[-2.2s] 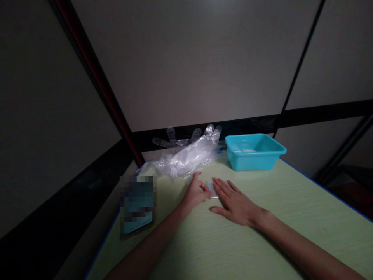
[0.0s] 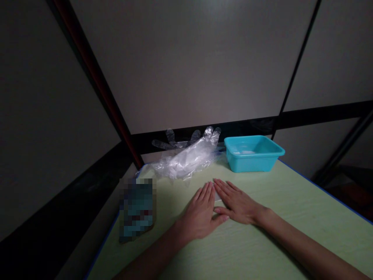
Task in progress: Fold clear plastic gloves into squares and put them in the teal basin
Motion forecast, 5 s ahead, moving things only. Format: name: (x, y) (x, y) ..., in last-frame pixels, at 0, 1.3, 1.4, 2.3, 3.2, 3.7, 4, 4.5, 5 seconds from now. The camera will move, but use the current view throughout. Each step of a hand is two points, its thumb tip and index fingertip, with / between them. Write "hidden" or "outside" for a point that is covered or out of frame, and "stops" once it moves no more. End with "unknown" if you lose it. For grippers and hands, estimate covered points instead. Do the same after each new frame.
clear plastic glove: (217, 194) (221, 191) (222, 193) (220, 206) (217, 196) (218, 194) (221, 189) (250, 155) (257, 139)
left hand: (228, 218)/(217, 188) (214, 198)/(215, 199) (214, 195)/(212, 199) (215, 193)/(211, 198) (212, 189)/(207, 193) (207, 184)/(206, 192) (209, 178)/(208, 183) (229, 150)/(225, 157) (234, 152)/(230, 154)
right hand: (216, 211)/(212, 185) (227, 188)/(225, 190) (226, 185)/(226, 185) (221, 199)/(216, 198) (221, 191)/(224, 180) (222, 187)/(229, 183) (225, 182)/(233, 181) (254, 149)/(262, 152) (263, 134)/(270, 134)

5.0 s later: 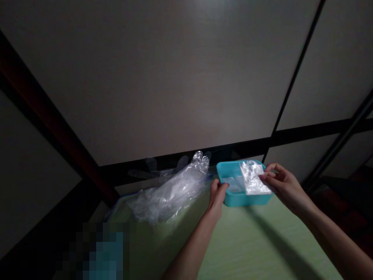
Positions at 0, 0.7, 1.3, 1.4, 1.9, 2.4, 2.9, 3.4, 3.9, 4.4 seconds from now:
clear plastic glove: (254, 178) (228, 209) (225, 208) (224, 209) (229, 214) (229, 217) (228, 215) (230, 217) (229, 214) (238, 194)
teal plastic basin: (245, 184) (244, 219) (241, 217) (240, 217) (241, 218) (243, 222) (244, 221) (247, 225) (243, 205) (240, 190)
left hand: (227, 185)/(223, 187) (207, 195)/(203, 193) (206, 196)/(202, 194) (206, 197)/(202, 194) (206, 197)/(203, 194) (207, 198)/(206, 193) (206, 197)/(206, 193) (209, 199)/(211, 192) unknown
right hand: (261, 175)/(268, 173) (245, 210)/(247, 208) (244, 214)/(237, 210) (244, 213)/(236, 209) (250, 206)/(246, 199) (228, 201)/(224, 199) (226, 210)/(215, 201) (226, 220)/(211, 204) (236, 204)/(221, 193) (251, 212)/(243, 205)

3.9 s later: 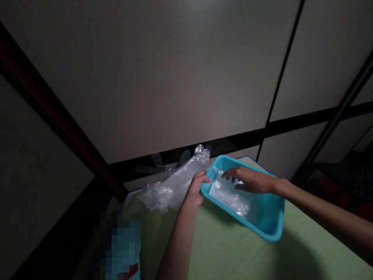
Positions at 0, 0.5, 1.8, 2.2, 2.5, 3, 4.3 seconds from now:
clear plastic glove: (231, 196) (238, 179) stops
teal plastic basin: (242, 186) (239, 175) (249, 179) stops
clear plastic glove: hidden hidden (193, 185) (230, 254) (226, 254) (237, 256) (226, 262)
right hand: (236, 187)/(223, 179) (249, 192)/(242, 187) (234, 212)/(222, 205) (233, 213)/(221, 200) (234, 238)/(221, 202) (239, 229)/(227, 194) (247, 248)/(230, 205)

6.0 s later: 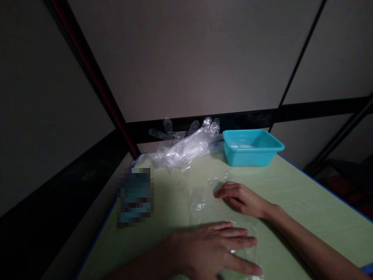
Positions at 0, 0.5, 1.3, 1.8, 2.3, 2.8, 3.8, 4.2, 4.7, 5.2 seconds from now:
clear plastic glove: (223, 222) (234, 231) (236, 228) (235, 226) (234, 228) (227, 226) (221, 217) stops
left hand: outside/(262, 274) outside (242, 253)/(241, 218) (242, 255)/(242, 219) (234, 242)/(239, 221) (201, 193)/(199, 179) (179, 191)/(188, 184) (213, 205)/(210, 184) (215, 210)/(211, 186) (210, 207)/(207, 184)
right hand: (227, 198)/(215, 200) (237, 178)/(229, 171) (229, 194)/(218, 191) (225, 196)/(211, 191) (222, 199)/(209, 188) (220, 198)/(212, 186) (221, 193)/(215, 179) (219, 193)/(213, 176) (220, 187)/(215, 172) (225, 183)/(221, 170)

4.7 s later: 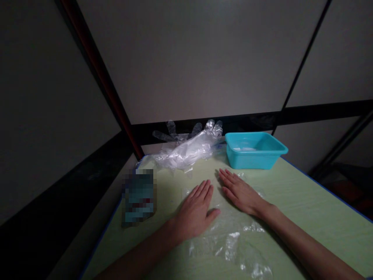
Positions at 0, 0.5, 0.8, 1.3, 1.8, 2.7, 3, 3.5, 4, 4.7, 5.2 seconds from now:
clear plastic glove: (225, 220) (225, 219) (224, 218) (222, 217) (224, 216) (220, 167) (217, 195) (219, 205) (226, 211) (222, 203) (223, 198)
left hand: (218, 212)/(214, 188) (212, 209)/(210, 186) (202, 197)/(202, 182) (193, 189)/(193, 189) (192, 189)/(193, 190) (189, 167)/(189, 170) (185, 209)/(190, 214) (212, 203)/(213, 187) (224, 218)/(222, 190) (211, 202)/(207, 181) (209, 197)/(206, 177)
right hand: (223, 189)/(218, 174) (228, 185)/(224, 172) (229, 185)/(225, 172) (234, 181)/(228, 174) (247, 182)/(246, 184) (261, 170)/(265, 173) (260, 205)/(259, 203) (279, 204)/(262, 195) (227, 188)/(218, 175) (228, 185)/(222, 172) (235, 199)/(237, 195)

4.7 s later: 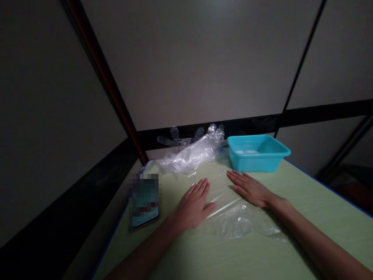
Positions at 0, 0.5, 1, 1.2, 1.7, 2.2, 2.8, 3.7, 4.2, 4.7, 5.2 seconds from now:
clear plastic glove: (227, 207) (228, 202) (230, 204) (231, 207) (231, 209) (231, 212) (231, 215) (235, 220) stops
left hand: (216, 205)/(212, 184) (214, 201)/(210, 180) (223, 220)/(224, 196) (225, 220)/(225, 195) (242, 245)/(234, 205) (256, 266)/(238, 209) (280, 243)/(256, 201) (234, 239)/(226, 202) (235, 240)/(227, 202) (225, 204)/(216, 187) (220, 200)/(211, 184)
right hand: (233, 189)/(226, 175) (241, 203)/(242, 198) (258, 222)/(258, 218) (279, 248)/(268, 239) (235, 222)/(232, 194) (262, 251)/(257, 206) (256, 235)/(252, 202) (256, 222)/(244, 191) (229, 190)/(220, 176) stops

